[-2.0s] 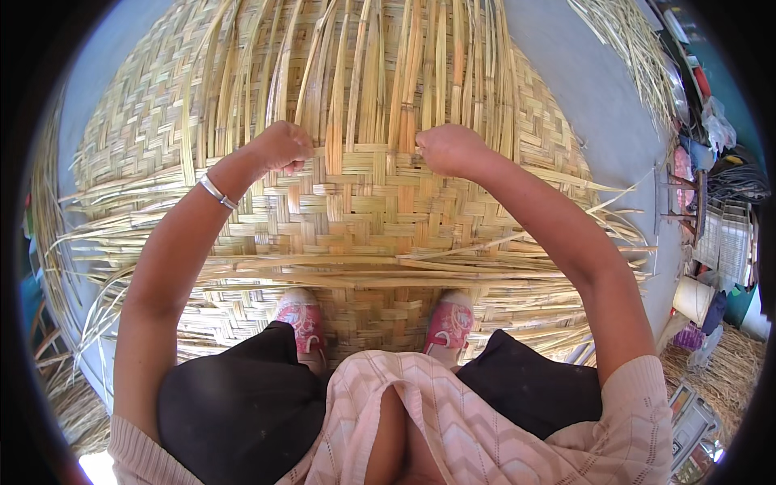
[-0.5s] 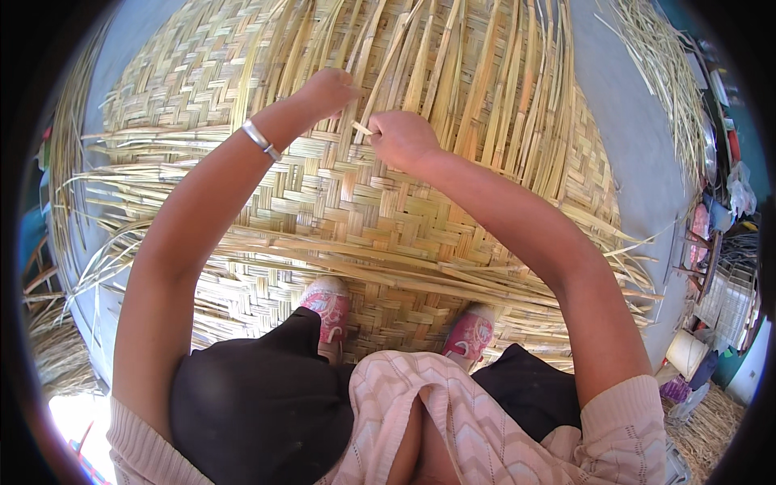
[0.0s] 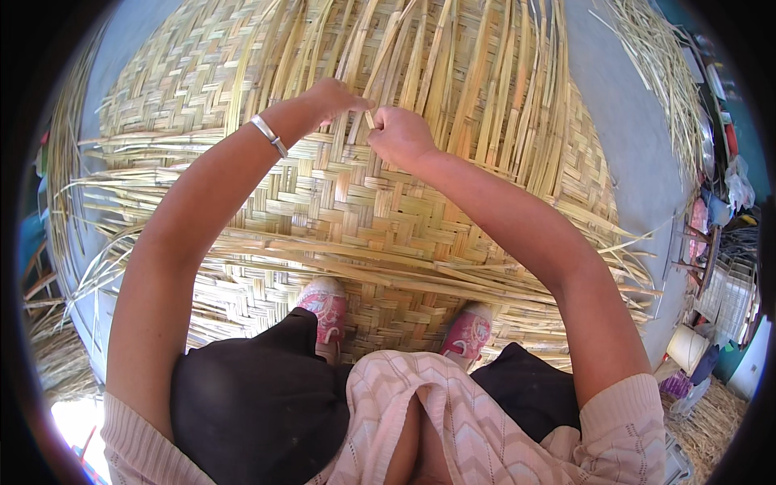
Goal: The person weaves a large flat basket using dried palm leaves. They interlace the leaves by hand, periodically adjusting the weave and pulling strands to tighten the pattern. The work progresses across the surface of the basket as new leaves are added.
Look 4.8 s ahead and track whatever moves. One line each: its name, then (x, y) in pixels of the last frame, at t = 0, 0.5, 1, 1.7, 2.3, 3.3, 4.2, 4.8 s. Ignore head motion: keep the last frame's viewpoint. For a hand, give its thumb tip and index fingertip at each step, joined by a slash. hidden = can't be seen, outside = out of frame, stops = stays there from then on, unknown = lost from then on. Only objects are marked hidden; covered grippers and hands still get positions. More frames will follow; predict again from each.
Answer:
flat dried palm leaf strip: (406, 143) (406, 146) (408, 149) (409, 155) (409, 153) (492, 168) (489, 168) (485, 169)
left hand: (373, 108)/(355, 106) (359, 115)/(350, 110) (356, 122)/(352, 108) (340, 147)/(348, 128) (353, 125)/(347, 126) (469, 171)/(465, 161) (486, 170)/(481, 167) (491, 159)/(478, 154)
right hand: (376, 136)/(380, 134) (371, 141)/(371, 139) (378, 143)/(366, 139) (376, 162)/(364, 145) (385, 152)/(360, 145) (521, 178)/(517, 167) (512, 138)/(507, 132) (509, 121)/(509, 128)

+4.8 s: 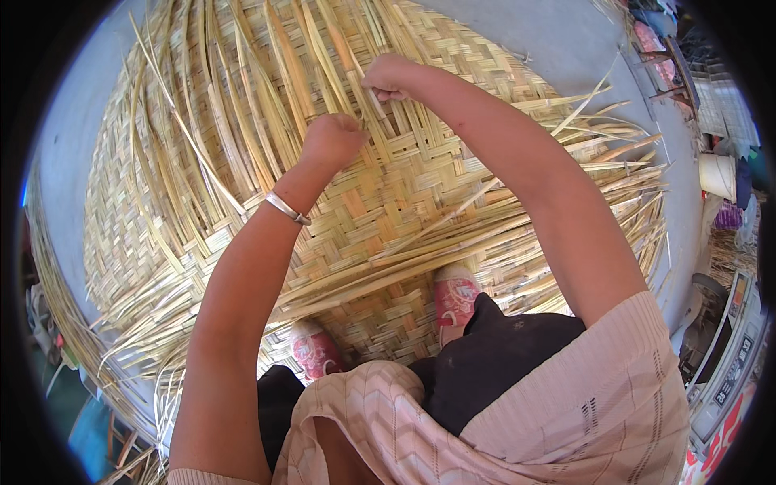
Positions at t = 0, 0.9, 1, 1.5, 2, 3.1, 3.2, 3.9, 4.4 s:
long thin pale palm leaf strip: (491, 184) (491, 184) (491, 184) (507, 180) (524, 164) (520, 171) (515, 172) (492, 104) (494, 108)
left hand: (365, 132)/(354, 136) (366, 159)/(363, 145) (362, 166)/(363, 149) (409, 212)/(407, 206) (417, 190)/(410, 199) (410, 159)/(402, 159) (407, 158)/(398, 157) (416, 96)/(411, 94) (418, 83)/(410, 88)
right hand: (364, 84)/(369, 90) (362, 106)/(366, 106) (384, 122)/(384, 110) (474, 199)/(473, 192) (486, 169)/(493, 170) (481, 175)/(482, 175) (479, 179)/(479, 179) (472, 102)/(467, 103) (441, 94)/(436, 97)

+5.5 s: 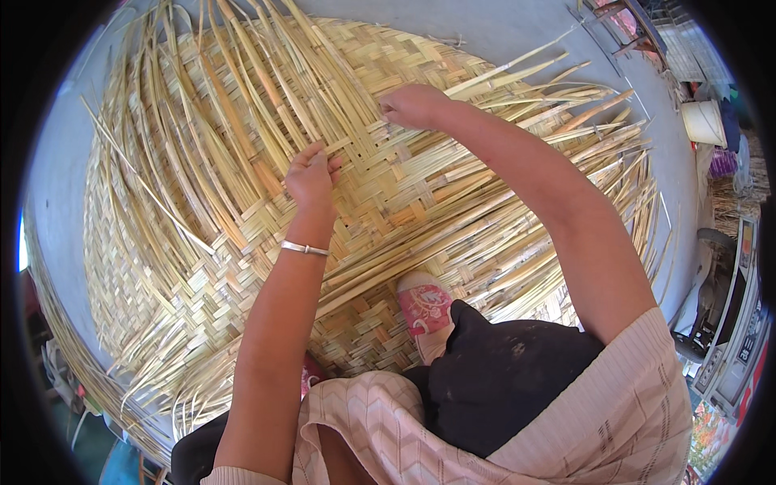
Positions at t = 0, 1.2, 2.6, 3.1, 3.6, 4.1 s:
long thin pale palm leaf strip: (418, 109) (380, 128) (389, 115) (390, 114) (388, 113) (402, 106)
left hand: (323, 153)/(321, 146) (285, 141)/(284, 136) (301, 161)/(298, 154) (301, 163)/(300, 159) (299, 172)/(300, 173) (310, 180)/(325, 151)
right hand: (390, 117)/(392, 117) (335, 151)/(339, 148) (344, 148)/(336, 145) (339, 148)/(336, 144) (343, 149)/(335, 147) (382, 112)/(389, 108)

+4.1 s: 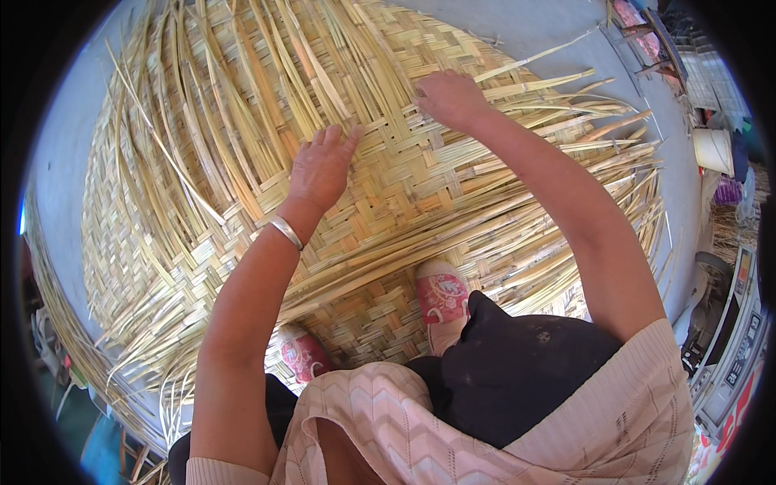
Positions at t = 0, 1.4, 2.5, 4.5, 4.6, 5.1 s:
long thin pale palm leaf strip: (436, 95) (462, 99) (440, 110) stops
left hand: (336, 157)/(356, 128) (353, 158)/(363, 130) (282, 172)/(287, 159) (214, 221)/(215, 221) (211, 224)/(214, 221) (210, 217)/(212, 215)
right hand: (417, 98)/(423, 95) (478, 103)/(480, 98) (425, 210)/(419, 203) (425, 194)/(428, 191) stops

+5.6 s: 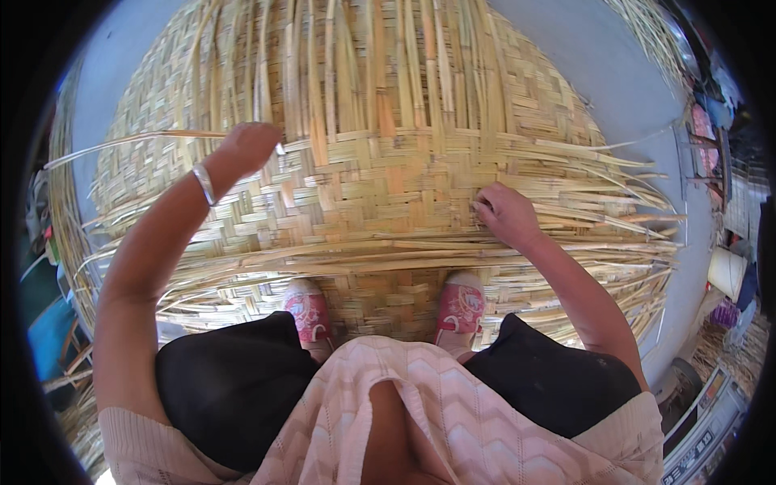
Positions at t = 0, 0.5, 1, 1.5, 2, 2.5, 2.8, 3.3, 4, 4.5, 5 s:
split, forked palm leaf strip: (164, 135) (165, 158) (349, 119) (432, 122) (456, 122) (435, 153) (436, 166) (427, 165) (464, 129) (488, 160) (497, 137)
left hand: (264, 143)/(270, 141) (251, 111)/(261, 104) (387, 289)/(390, 283) (404, 286)/(418, 276) (398, 233)/(393, 230) (398, 250)/(386, 249) (402, 249)/(394, 247) (405, 260)/(393, 258) (409, 259)/(415, 259) (399, 251)/(390, 248) (399, 260)/(393, 265)
right hand: (479, 205)/(483, 205) (478, 205)/(481, 202) (389, 228)/(393, 235) (412, 198)/(418, 205) (422, 179)/(416, 181) (401, 218)/(402, 215) (412, 208)/(409, 207) (399, 225)/(398, 217) (416, 220)/(416, 206) (404, 231)/(405, 229) (410, 237)/(407, 229)

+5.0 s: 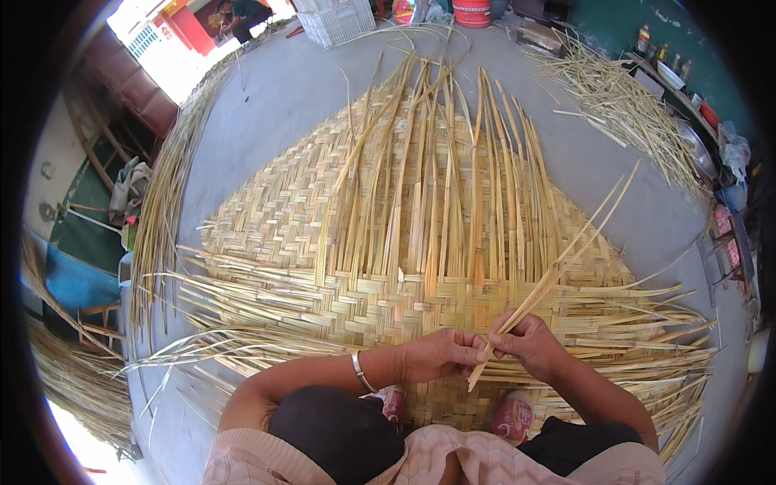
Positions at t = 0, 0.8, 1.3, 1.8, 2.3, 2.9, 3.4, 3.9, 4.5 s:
split, forked palm leaf strip: (548, 279) (519, 290) (512, 291) (520, 301) (513, 306) (509, 300) (514, 302) (520, 303) (503, 286)
left hand: (486, 352)/(479, 357) (476, 336)/(477, 345) (476, 356)/(473, 354) (473, 351)/(473, 353) (470, 356)/(466, 355) (474, 372)/(468, 374) (472, 376)/(467, 381) (466, 385)/(460, 390) (462, 358)/(460, 364)
right hand: (494, 338)/(492, 336) (491, 329)/(486, 329) (481, 338)/(484, 341) (479, 344)/(477, 343) (481, 345)/(475, 343) (467, 361)/(469, 358) (480, 336)/(483, 343) (506, 307)/(507, 310) (465, 341)/(464, 342)

